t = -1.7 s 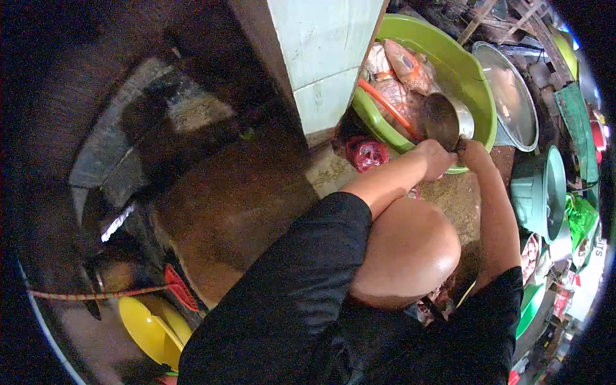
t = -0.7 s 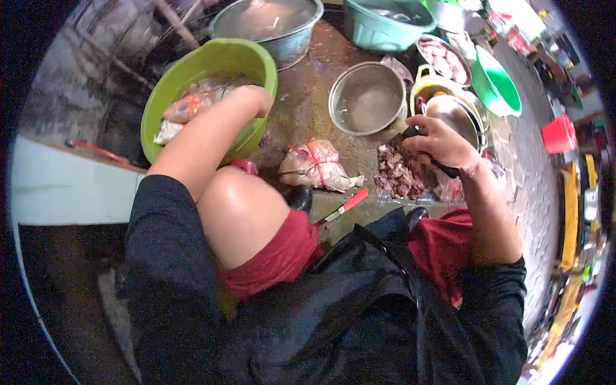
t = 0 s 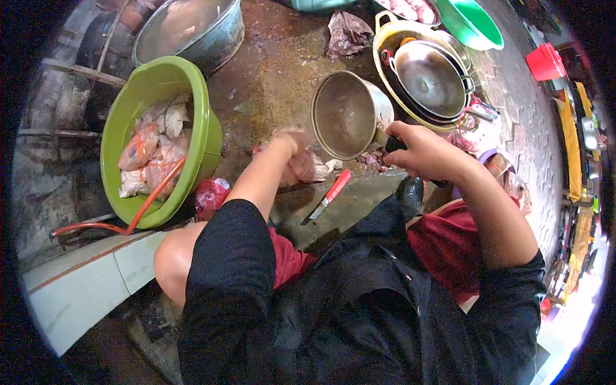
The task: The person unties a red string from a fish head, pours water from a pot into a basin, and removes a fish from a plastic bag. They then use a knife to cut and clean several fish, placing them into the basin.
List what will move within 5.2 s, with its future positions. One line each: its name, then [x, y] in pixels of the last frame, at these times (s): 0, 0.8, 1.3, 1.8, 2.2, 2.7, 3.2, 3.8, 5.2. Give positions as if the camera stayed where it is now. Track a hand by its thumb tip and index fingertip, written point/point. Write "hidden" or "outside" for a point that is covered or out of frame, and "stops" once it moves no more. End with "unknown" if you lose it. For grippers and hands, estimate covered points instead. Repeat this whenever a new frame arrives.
metal saucepan with black handle: [350, 116] [349, 102] [332, 99] [334, 102] [315, 109] [269, 76] [317, 13] [296, 64] [306, 144]
meat bundle tied with red string: [300, 166] [300, 160] [306, 165] [288, 175] [290, 168] [285, 137] [203, 68] [153, 118] [153, 118]
left hand: [304, 149]/[308, 140] [307, 162]/[312, 154] [310, 151]/[316, 142] [288, 168]/[295, 157] [300, 164]/[294, 163] [295, 132]/[297, 122] [177, 49]/[171, 45] [105, 152]/[102, 159] [135, 152]/[129, 135]
right hand: [391, 161]/[392, 141] [390, 144]/[390, 124] [381, 148]/[376, 134] [380, 152]/[378, 132] [371, 162]/[366, 146] [349, 142]/[339, 117] [386, 98]/[380, 66] [364, 124]/[355, 106] [339, 172]/[337, 163]

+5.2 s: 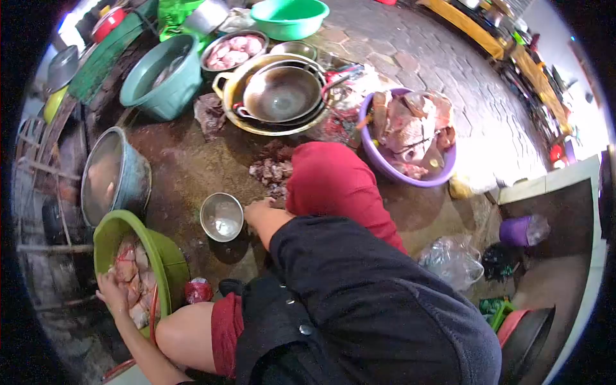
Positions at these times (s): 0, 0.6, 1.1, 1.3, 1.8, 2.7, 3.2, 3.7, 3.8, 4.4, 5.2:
metal saucepan with black handle: [222, 217] [230, 219] [236, 221] [236, 221] [236, 221] [236, 221] [236, 221] [236, 221] [236, 221] [236, 221] [249, 225]
translucent plastic carrier bag: [450, 262] [450, 262] [450, 262] [450, 262] [450, 263] [462, 231] [273, 144] [175, 171] [174, 190] [201, 185] [201, 186]
left hand: [121, 286]/[112, 276] [164, 250]/[162, 225] [156, 230]/[152, 222] [156, 223]/[150, 214] [160, 220]/[157, 215] [150, 240]/[144, 234] [148, 262]/[139, 249] [145, 257]/[136, 241] [146, 257]/[136, 242] [144, 263]/[135, 249] [155, 279]/[148, 268]
right hand: [254, 218]/[251, 213] [181, 194]/[175, 178] [461, 121]/[468, 100] [466, 230]/[475, 215] [462, 246]/[461, 248] [513, 199]/[510, 203] [277, 8]/[276, 18] [174, 164]/[177, 163] [180, 186]/[185, 186] [219, 151]/[215, 146] [274, 222]/[275, 219]

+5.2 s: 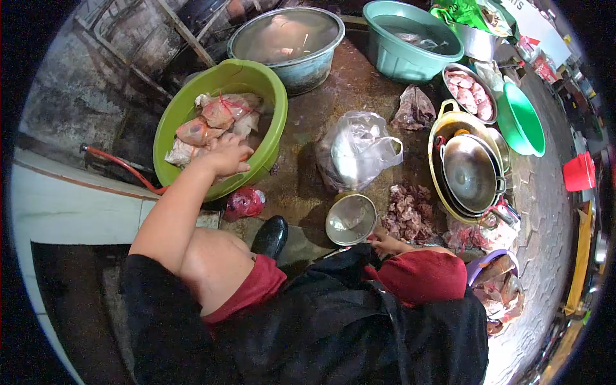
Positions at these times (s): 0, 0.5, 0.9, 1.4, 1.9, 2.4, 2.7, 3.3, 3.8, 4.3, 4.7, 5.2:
metal saucepan with black handle: [351, 220] [354, 220] [348, 219] [362, 215] [411, 206] hidden hidden hidden hidden hidden hidden hidden
translucent plastic carrier bag: [358, 150] [358, 150] [358, 150] [358, 150] [358, 150] [358, 150] [358, 150] [357, 150] [359, 158] [355, 158] [365, 158] [384, 154]
left hand: [248, 171]/[251, 154] [240, 169]/[241, 151] [226, 170]/[223, 155] [224, 170]/[227, 154] [231, 162]/[230, 147] [255, 163]/[259, 145] [309, 164]/[308, 152] [326, 196]/[328, 198] [332, 196]/[325, 192] [336, 195]/[332, 192] [341, 201]/[342, 199] [333, 159]/[334, 160]
right hand: [369, 242]/[369, 239] [371, 246]/[370, 239] [392, 252]/[393, 245] [400, 226]/[402, 221] [416, 255]/[418, 251] [428, 298]/[431, 295] [440, 307]/[443, 304] [396, 141]/[389, 133] [368, 165]/[368, 139] [357, 156]/[363, 154] [358, 139]/[360, 141] [414, 143]/[412, 146]

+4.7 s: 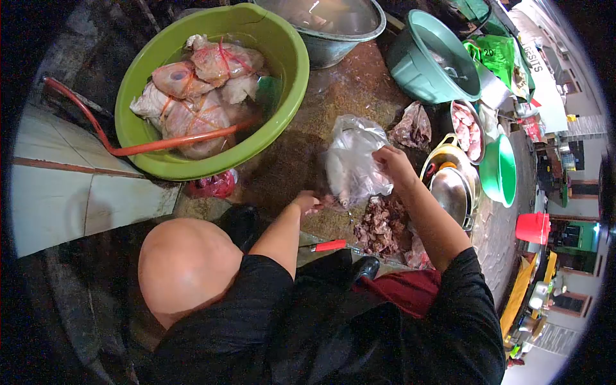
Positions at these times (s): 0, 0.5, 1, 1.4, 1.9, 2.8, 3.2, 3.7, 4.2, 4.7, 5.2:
translucent plastic carrier bag: [356, 162] [375, 163] [377, 170] [341, 167] [366, 174] [430, 130] [393, 157] stops
red-handled knife: [322, 246] [322, 246] [322, 246] [322, 246] [322, 246] [322, 246] [322, 246] [313, 248] [314, 233] [389, 198] [355, 182]
left hand: [322, 202]/[323, 199] [333, 159]/[333, 161] [376, 148]/[376, 152] [388, 158]/[388, 162] [385, 133]/[385, 138] [326, 123]/[325, 121] [325, 168]/[317, 161] [323, 173]/[321, 169] [315, 169]/[314, 169] [319, 157]/[317, 159] [316, 157]/[312, 160]
right hand: [376, 153]/[377, 156] [411, 165]/[409, 167] [412, 182]/[411, 181] [377, 185]/[380, 167] [372, 151]/[372, 152] [467, 150]/[471, 147] [356, 226]/[350, 210] [329, 255]/[318, 242] [322, 245]/[317, 237] [387, 216]/[392, 201] [360, 194]/[359, 182]

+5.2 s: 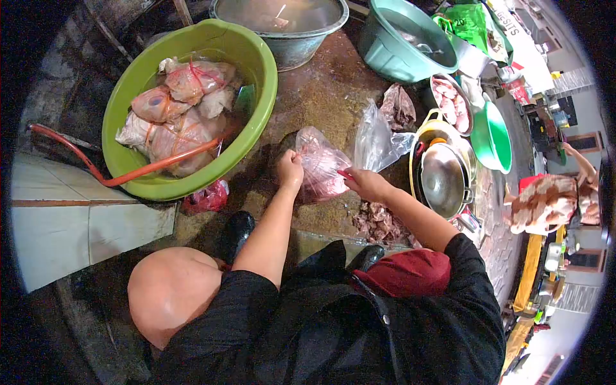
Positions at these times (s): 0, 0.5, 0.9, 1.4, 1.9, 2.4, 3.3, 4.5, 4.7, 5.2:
clear bag of raw meat: [321, 166] [322, 165] [320, 167] [328, 172] [326, 176] [311, 174] [306, 178] [318, 157] [317, 154] [313, 150]
red-handled knife: [339, 172] [343, 168] [351, 230] [342, 221] stops
left hand: [300, 156]/[297, 159] [297, 154]/[295, 154] [292, 156]/[293, 157] [315, 152]/[315, 156] [315, 148]/[311, 154] [314, 172]/[310, 157] [284, 156]/[286, 158] [335, 168]/[326, 166] [323, 159]/[318, 156] [285, 145]/[284, 144]
right hand: [349, 184]/[346, 172] [351, 177]/[350, 169] [348, 233]/[342, 228] [334, 165]/[324, 148] [330, 166]/[329, 163] [326, 172]/[328, 174] [381, 169]/[381, 172] [333, 177]/[338, 162] [336, 168]/[337, 160] [336, 156]/[335, 151]

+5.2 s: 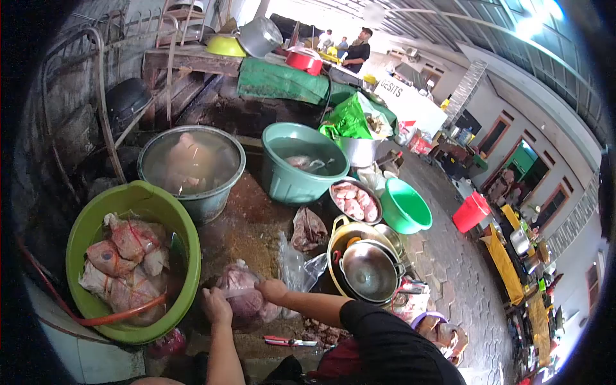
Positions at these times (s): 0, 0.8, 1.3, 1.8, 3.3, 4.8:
clear bag of raw meat: [243, 292] [248, 293] [242, 297] [244, 294] [262, 318] [245, 311]
left hand: [220, 292]/[219, 291] [220, 291]/[219, 294] [221, 294]/[220, 297] [217, 282]/[218, 284] [282, 334]/[273, 334] [234, 280]/[237, 282]
right hand: [263, 291]/[261, 288] [276, 287]/[275, 288] [280, 283]/[280, 282] [274, 286]/[274, 283] [268, 292]/[268, 292] [253, 288]/[254, 281]

